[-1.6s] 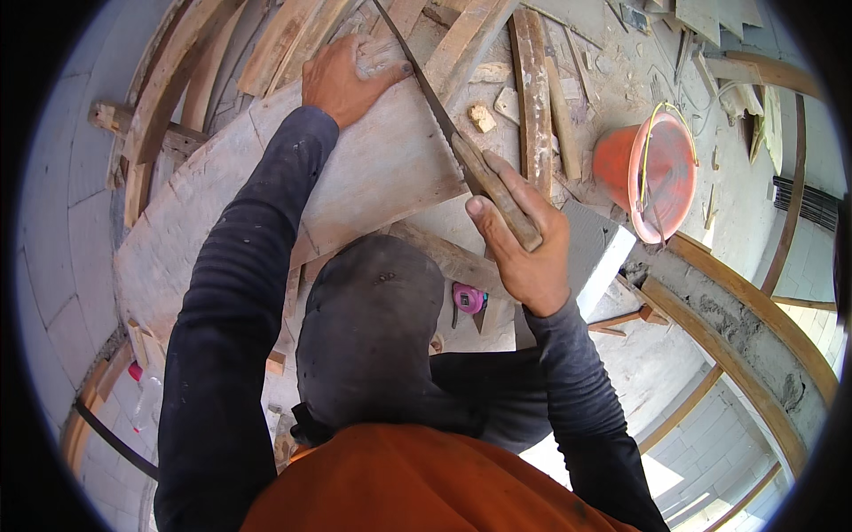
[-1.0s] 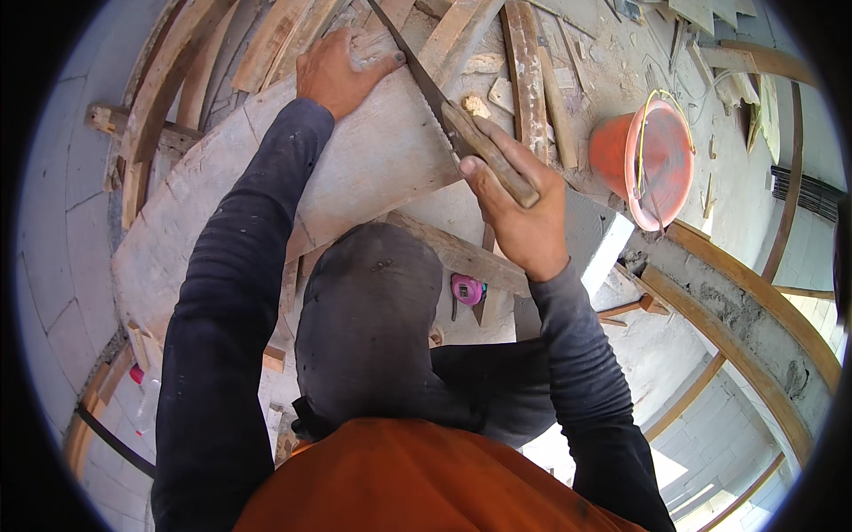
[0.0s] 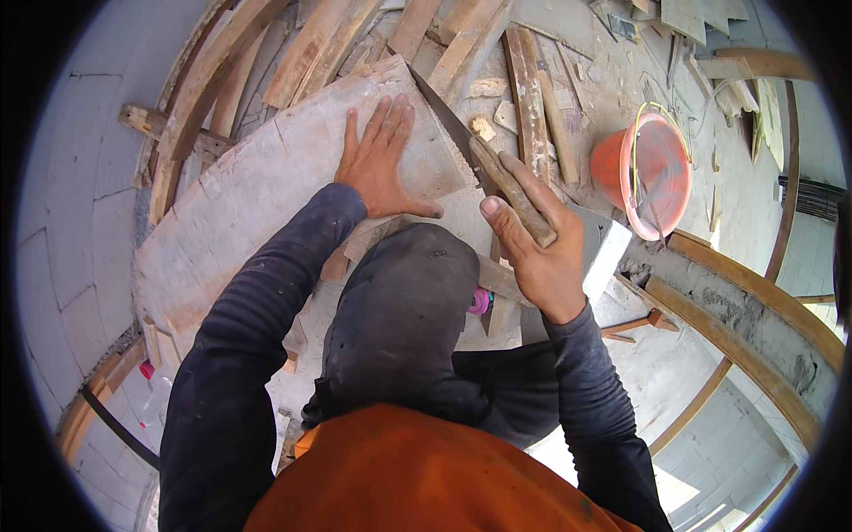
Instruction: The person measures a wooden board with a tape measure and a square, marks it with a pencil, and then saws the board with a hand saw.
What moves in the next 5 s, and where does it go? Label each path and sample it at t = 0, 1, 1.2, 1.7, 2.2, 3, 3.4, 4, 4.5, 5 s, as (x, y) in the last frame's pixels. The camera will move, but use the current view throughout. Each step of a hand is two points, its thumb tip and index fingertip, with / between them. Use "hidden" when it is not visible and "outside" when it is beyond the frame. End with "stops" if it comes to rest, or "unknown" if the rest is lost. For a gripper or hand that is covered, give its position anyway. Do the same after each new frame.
hand saw with wooden handle: (463, 137) (459, 159) (464, 153) (471, 173) (446, 129) (436, 105) (433, 82) (486, 159) (485, 156) (459, 119)
left hand: (433, 203)/(405, 104) (424, 213)/(401, 111) (423, 209)/(403, 107) (426, 208)/(406, 108) (429, 207)/(408, 107) (435, 204)/(410, 107) (436, 178)/(409, 90) stops
right hand: (494, 222)/(510, 184) (470, 223)/(480, 173) (481, 220)/(486, 176) (494, 227)/(502, 189) (483, 216)/(489, 178) (464, 165)/(476, 135) (474, 150)/(481, 126) (513, 208)/(520, 172) (506, 197)/(511, 163) (488, 178)/(495, 148)

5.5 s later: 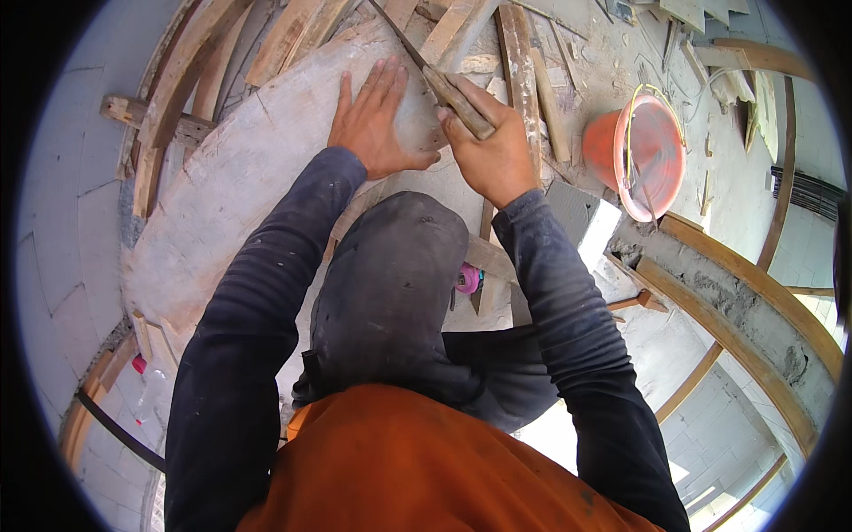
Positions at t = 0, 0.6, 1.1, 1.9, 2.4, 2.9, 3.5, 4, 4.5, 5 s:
hand saw with wooden handle: (419, 63) (450, 94) (490, 158) (414, 38) (495, 123) (466, 93) (449, 71) (493, 129) (507, 152) (419, 37)
right hand: (460, 128)/(467, 97) (485, 161)/(491, 127) (504, 188)/(512, 146) (459, 109)/(463, 84) (515, 162)/(518, 124) (488, 129)/(494, 92) (489, 138)/(494, 105) (515, 175)/(522, 137) (526, 182)/(529, 140) (470, 110)/(475, 84)

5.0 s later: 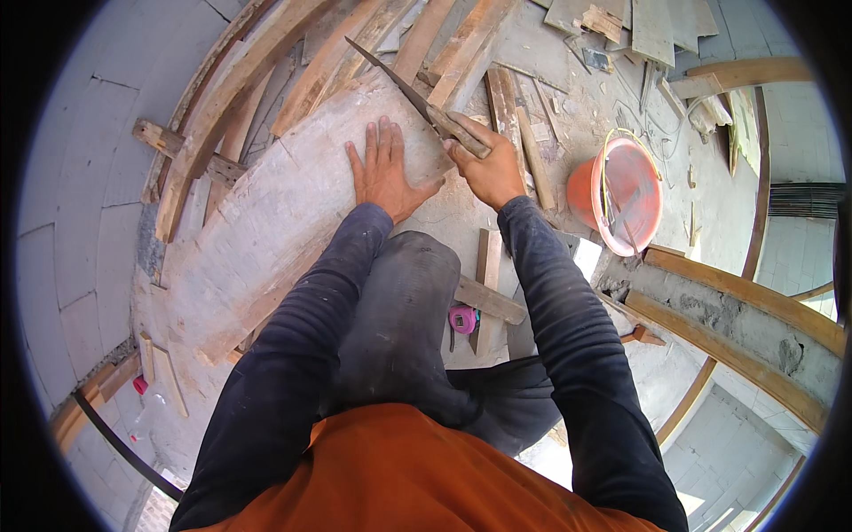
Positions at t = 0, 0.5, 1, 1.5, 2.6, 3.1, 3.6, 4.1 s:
hand saw with wooden handle: (419, 102) (455, 136) (426, 116) (440, 126) (496, 186) (444, 132) (432, 117) (429, 116)
right hand: (463, 166)/(467, 143) (486, 179)/(487, 150) (471, 172)/(472, 148) (475, 174)/(478, 148) (513, 213)/(515, 182) (478, 175)/(481, 148) (474, 173)/(477, 149) (465, 169)/(465, 145)

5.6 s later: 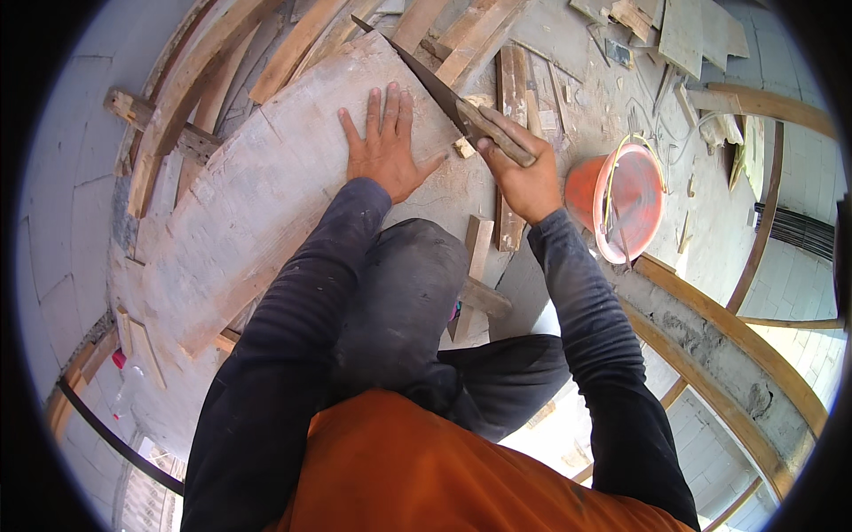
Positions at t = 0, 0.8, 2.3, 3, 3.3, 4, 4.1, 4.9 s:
hand saw with wooden handle: (449, 102) (470, 147) (499, 208) (440, 89) (546, 124) (520, 291) (508, 288) (522, 227)
wide cement-stained wooden board: (273, 184) (273, 184) (273, 184) (273, 184) (273, 184) (306, 161) (303, 163) (295, 155)
right hand: (487, 164)/(492, 129) (513, 223)/(515, 187) (515, 246)/(520, 212) (490, 163)/(495, 128) (560, 208)/(574, 179) (512, 401)/(548, 363) (509, 398)/(542, 354) (492, 294)/(524, 266)

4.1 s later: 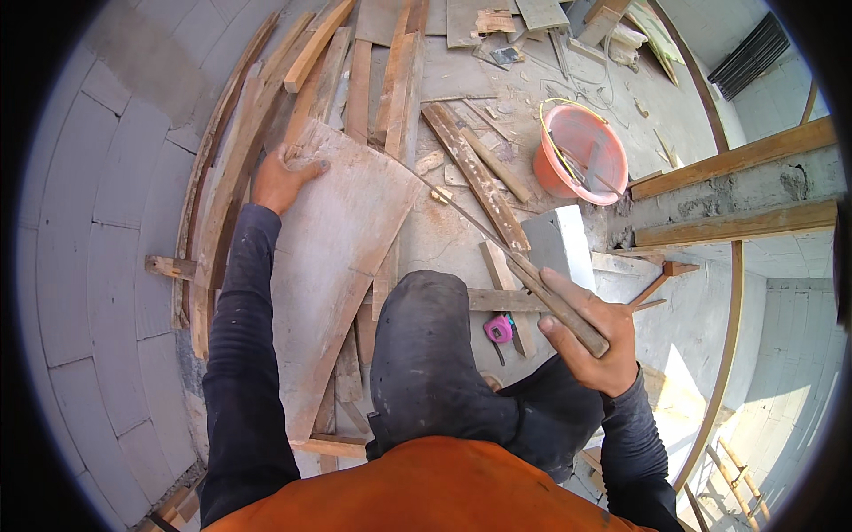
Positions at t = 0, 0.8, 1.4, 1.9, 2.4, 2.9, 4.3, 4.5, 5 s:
hand saw with wooden handle: (490, 238) (513, 223) (507, 237) stops
wide cement-stained wooden board: (328, 259) (323, 263) (323, 282) (330, 271) (332, 268) (353, 239) stops
pink tape measure: (499, 329) (499, 329) (499, 329) (489, 333) (466, 350) (405, 342) (305, 431) (307, 427) (309, 444)
left hand: (320, 166)/(291, 152) (331, 143)/(321, 147) (229, 264)/(210, 253) (248, 406)/(255, 411) (235, 399)/(246, 387) (260, 367)/(232, 352) (305, 425)/(311, 428) (309, 424)/(316, 426) (308, 416)/(318, 420)
right hand: (538, 310)/(537, 258) (521, 286)/(529, 247) (508, 339)/(516, 315) (501, 340)/(501, 316) (468, 351)/(473, 344) (413, 339)/(392, 312) (481, 89)/(482, 91) (478, 87)/(482, 90) (490, 76)/(499, 72)

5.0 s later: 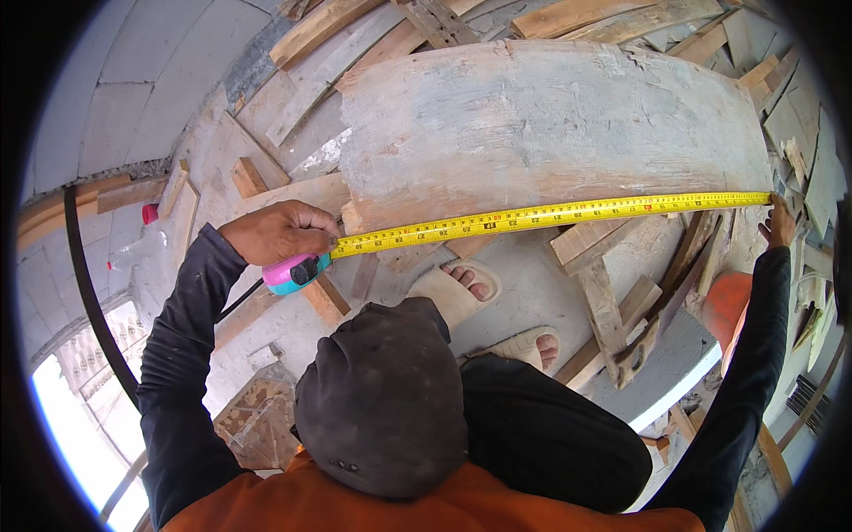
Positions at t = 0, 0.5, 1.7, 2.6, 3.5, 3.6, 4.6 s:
right hand: (775, 191)/(776, 196) (663, 398)/(670, 334) (518, 192)/(524, 194) stops

